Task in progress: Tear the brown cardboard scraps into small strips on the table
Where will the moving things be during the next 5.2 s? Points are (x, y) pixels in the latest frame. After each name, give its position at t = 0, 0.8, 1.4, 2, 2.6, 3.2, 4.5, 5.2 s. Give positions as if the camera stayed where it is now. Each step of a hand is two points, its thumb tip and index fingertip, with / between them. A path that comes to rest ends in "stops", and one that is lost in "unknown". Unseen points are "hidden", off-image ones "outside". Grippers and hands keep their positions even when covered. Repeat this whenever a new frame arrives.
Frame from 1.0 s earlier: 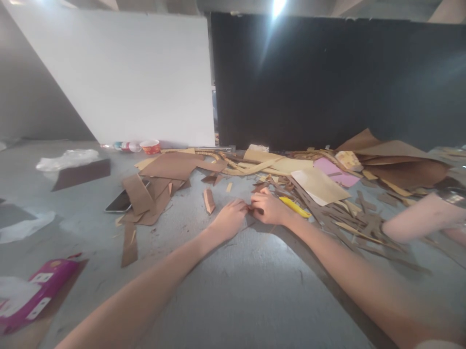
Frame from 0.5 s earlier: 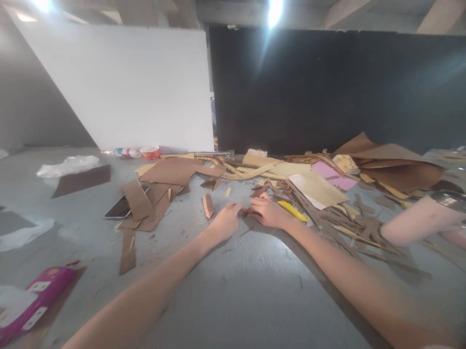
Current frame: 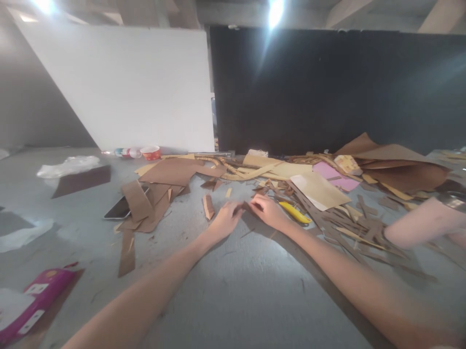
flat brown cardboard strip: (245, 206) (246, 206) (246, 205) (243, 207) (243, 206) (243, 209) (256, 200) (249, 203)
folded brown cardboard piece: (208, 207) (208, 207) (208, 207) (208, 207) (208, 207) (208, 207) hidden (243, 208)
left hand: (239, 211)/(244, 210) (244, 210)/(242, 220) (244, 209)/(243, 220) (242, 207)/(242, 216) (241, 203)/(242, 210) (243, 205)/(240, 216) (230, 211)/(241, 202) (236, 212)/(245, 204)
right hand: (248, 204)/(250, 211) (247, 207)/(252, 214) (253, 199)/(253, 207) (248, 207)/(249, 217) (247, 209)/(251, 220) (245, 210)/(249, 215) (251, 199)/(252, 201) (252, 201)/(253, 205)

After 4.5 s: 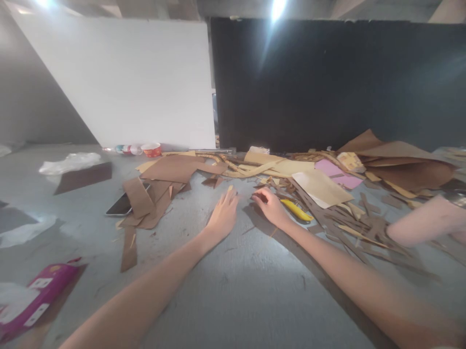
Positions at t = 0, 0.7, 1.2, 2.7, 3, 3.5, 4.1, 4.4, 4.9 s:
flat brown cardboard strip: (257, 197) (250, 200) (252, 197) (249, 197) stops
left hand: (231, 208)/(242, 199) (237, 209)/(246, 202) (238, 211)/(246, 199) (239, 210)/(245, 200) stops

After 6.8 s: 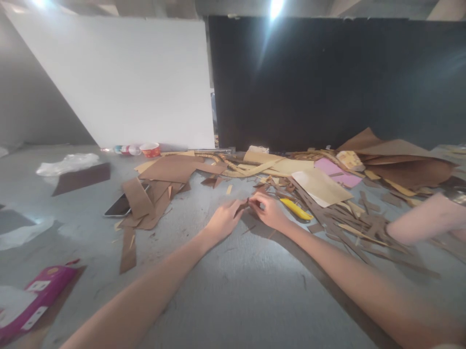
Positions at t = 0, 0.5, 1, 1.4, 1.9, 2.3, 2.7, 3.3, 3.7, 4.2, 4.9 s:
flat brown cardboard strip: (248, 202) (249, 199) (249, 198) (248, 199) (248, 199) (248, 199) (249, 200) (247, 202) (245, 201) (242, 201) (238, 203)
folded brown cardboard piece: (241, 207) (240, 205) (242, 202) (243, 203) (243, 205) (242, 204) (242, 206) (241, 205) (226, 208) (208, 210) (211, 181)
left hand: (241, 210)/(247, 204) (242, 208)/(246, 197) (237, 203)/(245, 194) (239, 205)/(248, 197) (242, 207)/(249, 200) (242, 207)/(248, 199) (242, 207)/(250, 199) (242, 207)/(248, 199) (237, 203)/(243, 196) (229, 202)/(235, 199) (220, 191)/(221, 186)
right hand: (249, 202)/(249, 208) (252, 197)/(253, 203) (252, 199)/(250, 200) (250, 200)/(250, 202) (249, 200)/(250, 204) (250, 199)/(251, 201) (249, 202)/(249, 204) (248, 202)/(250, 207) (249, 201)/(251, 205) (256, 195)/(253, 198) (255, 195)/(252, 199)

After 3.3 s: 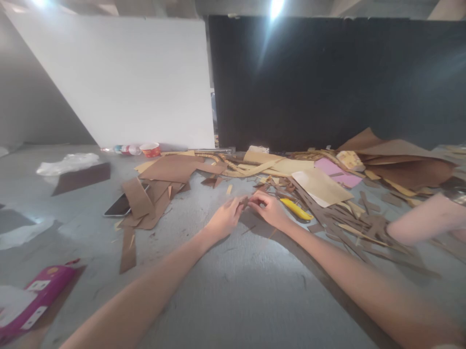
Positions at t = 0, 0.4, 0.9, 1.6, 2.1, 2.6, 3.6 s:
flat brown cardboard strip: (247, 202) (245, 201) (242, 202) (238, 203) (237, 204) (247, 201) (242, 204)
folded brown cardboard piece: (241, 206) (226, 208) (208, 210) (212, 181) (214, 178) (236, 184) (230, 183)
left hand: (241, 207)/(247, 200) (237, 203)/(243, 196) (228, 202)/(235, 199) (220, 191)/(221, 186) (216, 190)/(221, 184) (225, 197)/(235, 196) (241, 206)/(238, 210)
right hand: (247, 202)/(250, 207) (249, 201)/(251, 205) (256, 195)/(253, 198) (255, 195)/(252, 199) (254, 197)/(250, 201) (246, 204)/(240, 198) (248, 208)/(252, 214)

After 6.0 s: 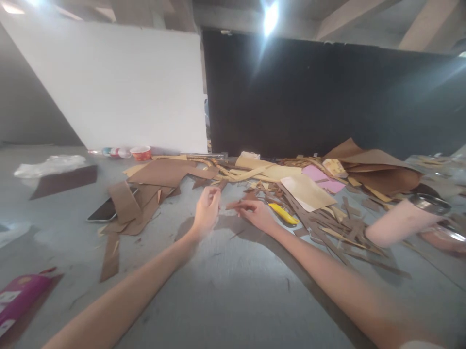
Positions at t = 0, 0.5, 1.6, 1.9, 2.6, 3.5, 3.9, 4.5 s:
left hand: (222, 189)/(221, 196) (231, 208)/(230, 212) (232, 214)/(234, 216) (234, 215)/(234, 217) (233, 214)/(233, 216) (233, 214)/(233, 221) (231, 212)/(231, 221) (234, 214)/(235, 220)
right hand: (236, 209)/(232, 211) (234, 214)/(232, 216) (233, 215)/(235, 213) (233, 214)/(235, 210) (236, 208)/(238, 213) (235, 210)/(240, 216) (235, 208)/(241, 217) (234, 212)/(240, 222)

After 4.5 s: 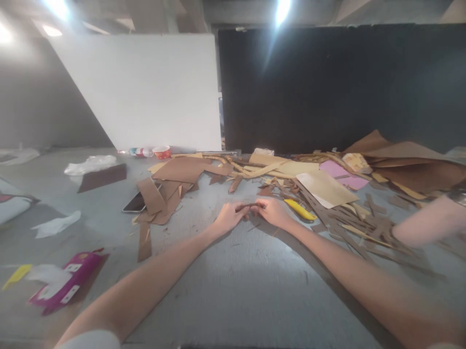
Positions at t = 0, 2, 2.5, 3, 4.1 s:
left hand: (250, 208)/(251, 214) (248, 206)/(248, 213) (243, 202)/(244, 208) (239, 210)/(246, 200) (243, 213)/(252, 206)

